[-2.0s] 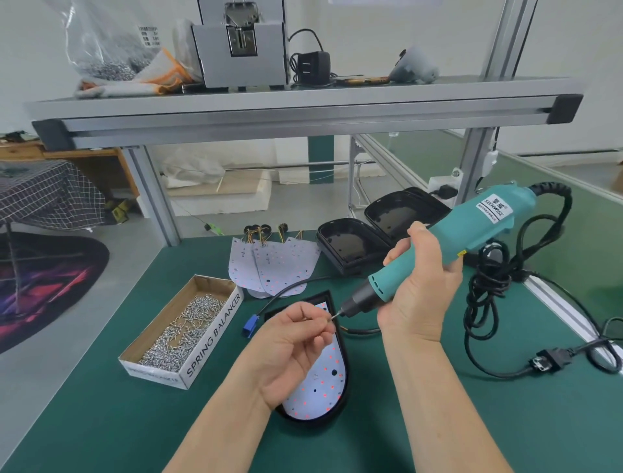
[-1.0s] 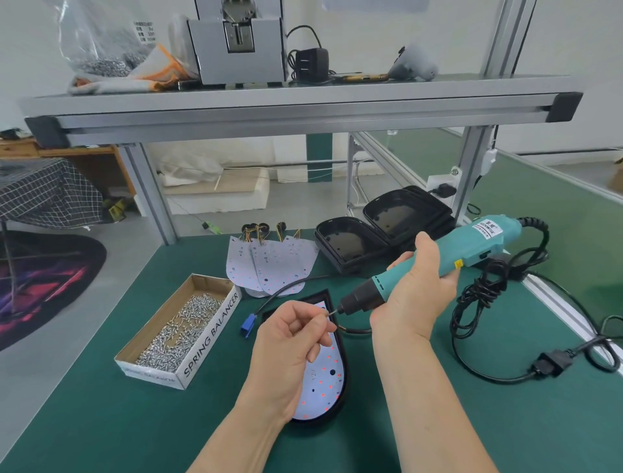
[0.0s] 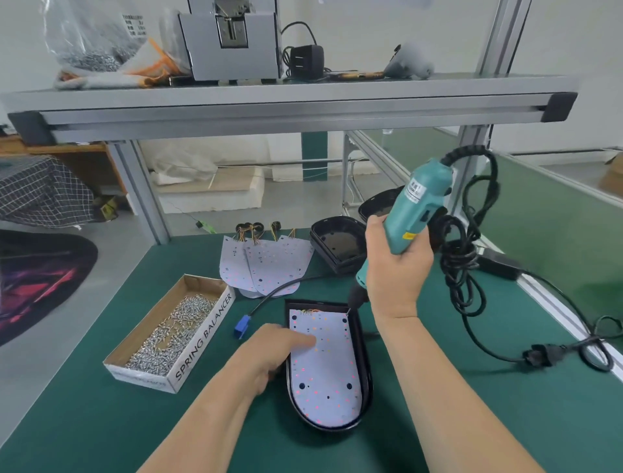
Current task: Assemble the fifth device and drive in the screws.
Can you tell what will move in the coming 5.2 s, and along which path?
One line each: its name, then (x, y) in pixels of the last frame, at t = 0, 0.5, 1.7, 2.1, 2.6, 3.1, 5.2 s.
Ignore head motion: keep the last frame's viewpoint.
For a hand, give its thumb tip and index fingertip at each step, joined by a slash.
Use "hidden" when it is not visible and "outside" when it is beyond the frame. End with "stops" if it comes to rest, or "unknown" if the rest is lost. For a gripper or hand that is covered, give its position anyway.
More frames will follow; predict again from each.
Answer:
teal electric screwdriver: (402, 226) (391, 245) (428, 254) (441, 280) (433, 291) (436, 290) (449, 293)
left hand: (318, 346)/(307, 343) (312, 347)/(313, 345) (301, 326)/(279, 348) (254, 348)/(263, 331) (277, 364)/(295, 333) (297, 353)/(300, 356) (282, 337)/(271, 353)
right hand: (376, 217)/(383, 228) (369, 234)/(376, 245) (403, 234)/(410, 248) (420, 253)/(427, 267) (415, 261)/(420, 271) (415, 258)/(421, 270) (436, 264)/(439, 273)

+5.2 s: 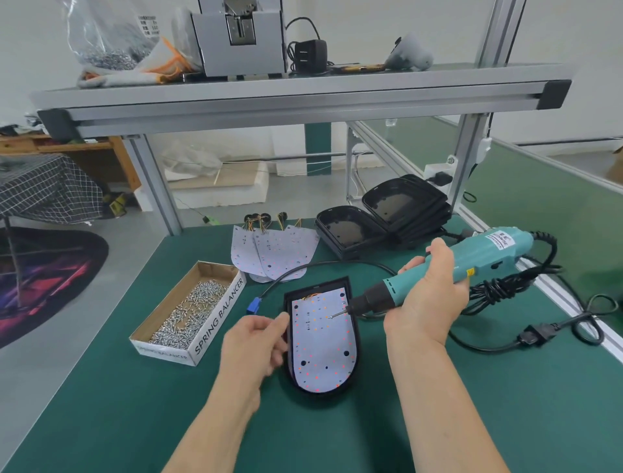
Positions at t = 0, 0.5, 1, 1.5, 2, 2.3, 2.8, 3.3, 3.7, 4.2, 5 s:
teal electric screwdriver: (446, 269) (396, 263) (386, 271) (380, 270) (380, 272) (422, 258) (433, 277) (439, 277) (439, 273) (436, 265) (431, 262)
left hand: (291, 315)/(281, 329) (328, 330)/(314, 329) (327, 332)/(319, 327) (327, 334)/(321, 326) (327, 333)/(319, 327) (322, 328)/(303, 336) (292, 318)/(298, 307) (310, 315)/(319, 301) (307, 289)/(306, 312) (319, 316)/(328, 310) (318, 316)/(326, 309)
right hand: (433, 243)/(436, 252) (368, 252)/(374, 267) (358, 259)/(367, 275) (350, 263)/(362, 280) (351, 264)/(359, 278) (393, 239)/(400, 254) (424, 250)/(419, 264) (435, 247)/(428, 262) (435, 242)/(427, 257) (430, 236)/(424, 250) (422, 235)/(417, 245)

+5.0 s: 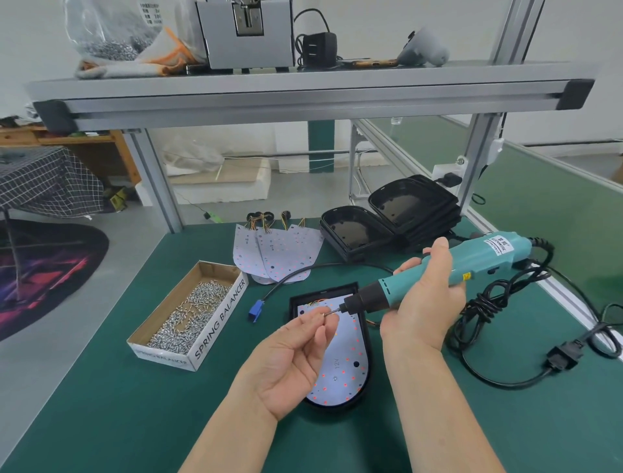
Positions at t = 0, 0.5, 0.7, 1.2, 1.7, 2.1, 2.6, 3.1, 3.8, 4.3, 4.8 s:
teal electric screwdriver: (444, 269) (443, 277) (446, 274) (437, 282) (439, 282) (440, 275) (430, 244) (364, 221) (344, 224) (327, 226) (349, 224)
black housing with fitted LED board: (332, 346) (332, 346) (332, 346) (332, 346) (332, 346) (332, 346) (339, 350) (351, 353) stops
left hand: (325, 324)/(333, 316) (323, 311)/(330, 310) (324, 313)/(331, 312) (324, 313)/(335, 301) (328, 314)/(340, 314) (336, 320)/(332, 300) (329, 326)/(296, 326) (340, 334)/(336, 322) stops
right hand: (436, 240)/(429, 250) (437, 247)/(429, 258) (441, 250)/(442, 257) (437, 254)/(428, 267) (433, 252)/(426, 266) (437, 245)/(430, 261) (417, 218)/(415, 235) (342, 206)/(352, 224) (324, 215)/(338, 233) (305, 223)/(321, 235) (328, 211)/(341, 229)

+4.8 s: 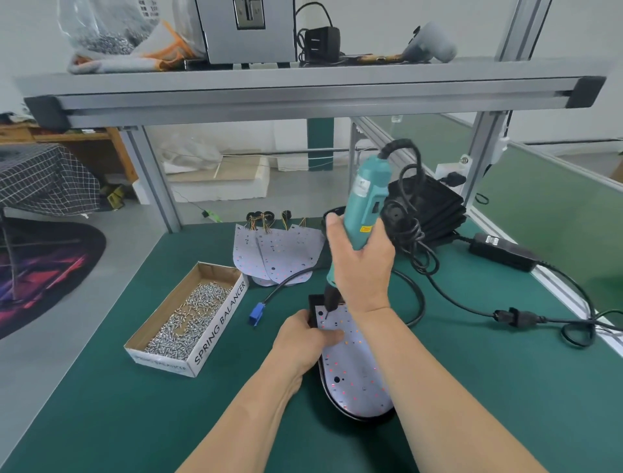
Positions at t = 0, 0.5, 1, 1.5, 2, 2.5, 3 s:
teal electric screwdriver: (356, 226) (485, 293) (459, 302) (468, 305) stops
black housing with fitted LED board: (353, 357) (357, 354) (360, 354) (346, 340) (331, 327) (340, 302) (372, 307)
left hand: (344, 337)/(337, 323) (340, 335)/(334, 323) (341, 334)/(336, 329) (316, 296)/(304, 322) (300, 287)/(289, 302) (307, 284)/(317, 281) (327, 292)/(326, 284)
right hand: (332, 212)/(346, 230) (468, 272)/(497, 284) (446, 286)/(475, 290) (403, 290)/(412, 277) (405, 303)/(407, 293) (355, 304)/(355, 302) (377, 342)/(353, 305)

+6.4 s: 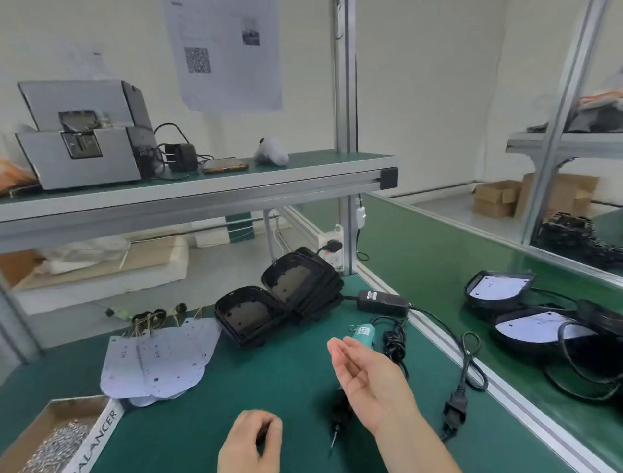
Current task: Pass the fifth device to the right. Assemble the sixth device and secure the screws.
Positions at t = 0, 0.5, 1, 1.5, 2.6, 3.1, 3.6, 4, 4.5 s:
empty black plastic housing: (249, 311) (249, 311) (246, 314) (245, 309) (174, 437) (171, 440) (167, 444) (163, 448) outside
white LED board with cable: (128, 368) (128, 368) (128, 368) (128, 368) (132, 375) (108, 387) (72, 406) (26, 428) (56, 462)

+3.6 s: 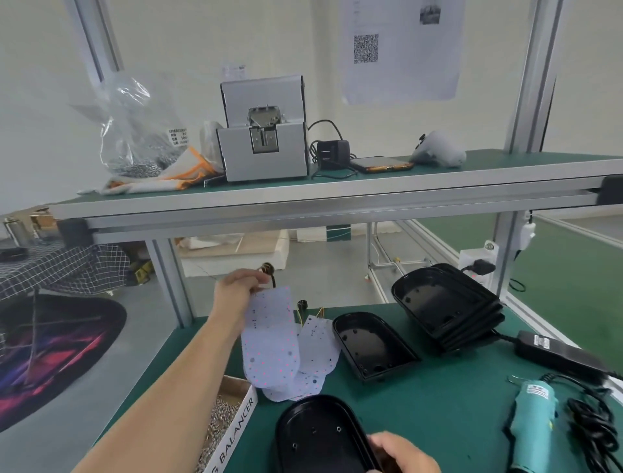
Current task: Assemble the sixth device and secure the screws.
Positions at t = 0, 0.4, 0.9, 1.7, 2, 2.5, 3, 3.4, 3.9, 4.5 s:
white LED board with cable: (236, 388) (213, 405) (249, 455) (262, 425) (244, 446) (255, 451) outside outside outside outside

